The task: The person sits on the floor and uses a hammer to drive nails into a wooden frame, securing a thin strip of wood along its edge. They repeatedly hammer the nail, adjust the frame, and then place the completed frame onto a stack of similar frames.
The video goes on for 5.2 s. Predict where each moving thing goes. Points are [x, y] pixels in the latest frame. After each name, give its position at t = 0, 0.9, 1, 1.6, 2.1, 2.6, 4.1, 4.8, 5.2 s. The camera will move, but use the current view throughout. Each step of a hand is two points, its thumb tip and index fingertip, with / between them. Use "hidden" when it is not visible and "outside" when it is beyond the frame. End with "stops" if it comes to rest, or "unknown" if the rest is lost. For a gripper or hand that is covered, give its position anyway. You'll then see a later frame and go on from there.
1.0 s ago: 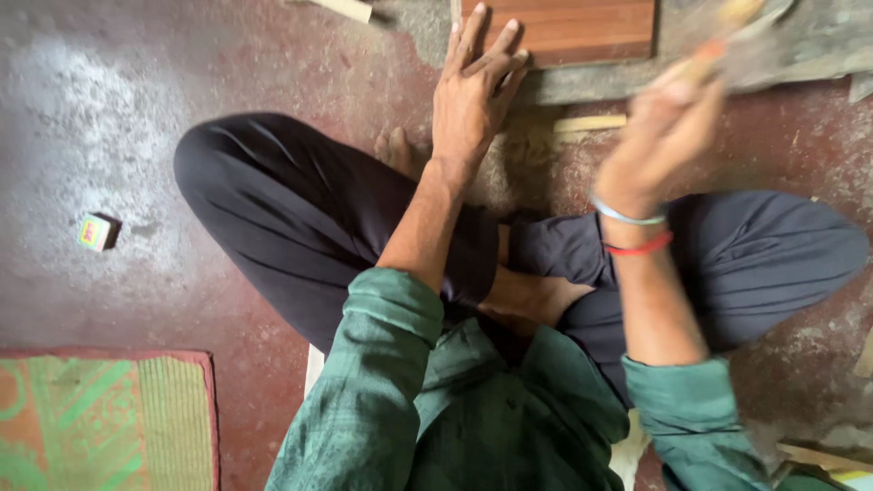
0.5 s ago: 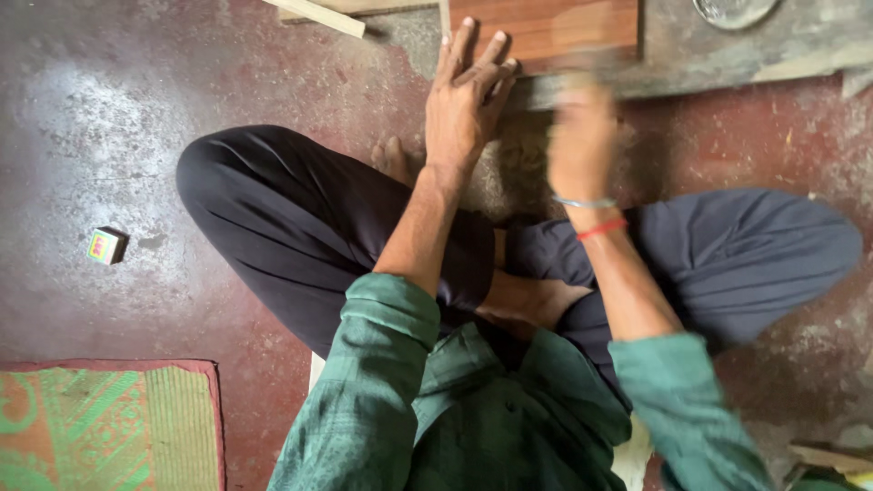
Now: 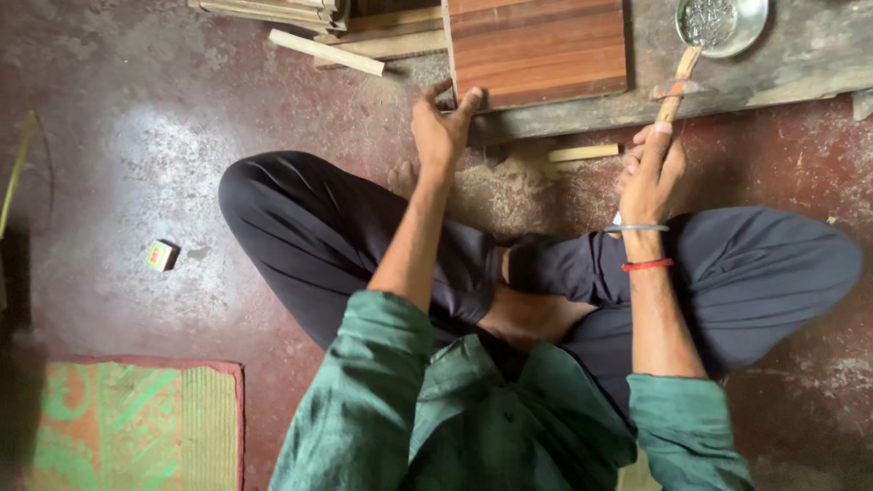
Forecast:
wooden-handled hammer: [668, 112] [648, 92] [646, 94] [620, 126] [619, 122] [623, 116] [605, 53] [596, 55] [596, 54]
wooden frame with red-brown face and white-labelled grey back: [536, 44] [537, 29] [516, 39] [434, 47] outside outside outside stops
left hand: [475, 91]/[447, 80] [466, 123]/[462, 126] [449, 139]/[449, 138] [420, 114]/[422, 110] outside outside outside outside outside
right hand: [666, 129]/[638, 146] [644, 89]/[624, 97] [648, 98]/[623, 114] [633, 108]/[606, 125] [630, 109]/[605, 127] [630, 107]/[605, 125] [591, 79]/[618, 48] [584, 84]/[610, 60] [581, 84]/[608, 62]

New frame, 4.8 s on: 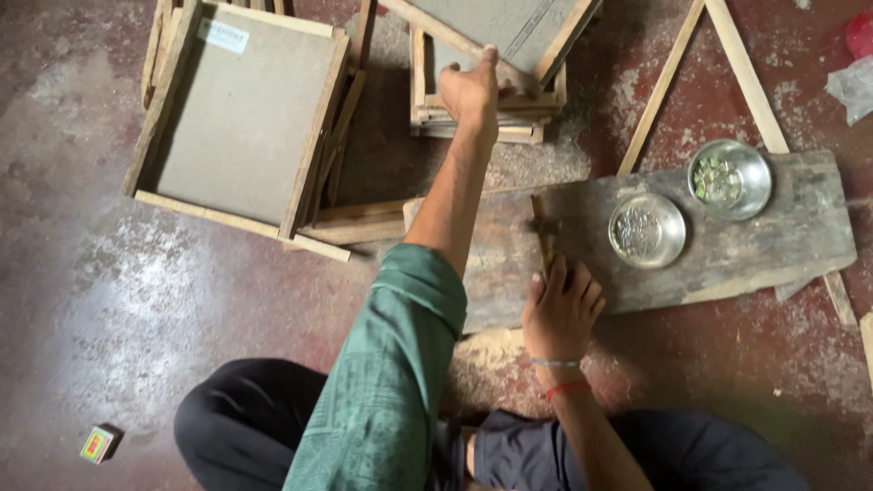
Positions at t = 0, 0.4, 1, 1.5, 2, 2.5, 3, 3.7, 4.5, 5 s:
wooden-handled hammer: [547, 254] [548, 251] [545, 257] [551, 264] [553, 262] [561, 260] [560, 265] [564, 260] [622, 312] [584, 349]
wooden frame with red-brown face and white-labelled grey back: [243, 120] [243, 120] [243, 120] [243, 120] [243, 120] [243, 120] [243, 120] [269, 143] [477, 281] [475, 321]
wooden frame with grey text-printed panel: [498, 16] [497, 18] [468, 49] [474, 118] [505, 125] [500, 78] stops
short pale wooden strip: [306, 244] [306, 244] [306, 244] [306, 244] [306, 244] [306, 244] [314, 258] [259, 279] [259, 279] [457, 354]
left hand: [494, 55]/[470, 67] [479, 55]/[480, 61] [449, 94]/[451, 106] [415, 165]/[419, 165] [453, 158]/[452, 161] [461, 152]/[457, 136] [376, 261]/[383, 248] [306, 206]/[299, 191] [407, 326]/[421, 304] [494, 302]/[498, 295]
right hand: [538, 278]/[561, 257] [537, 277]/[560, 257] [535, 282]/[559, 263] [542, 282]/[563, 265] [543, 282]/[565, 266] [548, 279]/[570, 261] [550, 286]/[571, 266] [553, 283]/[574, 266] [601, 330]/[596, 322] [552, 367]/[558, 367]

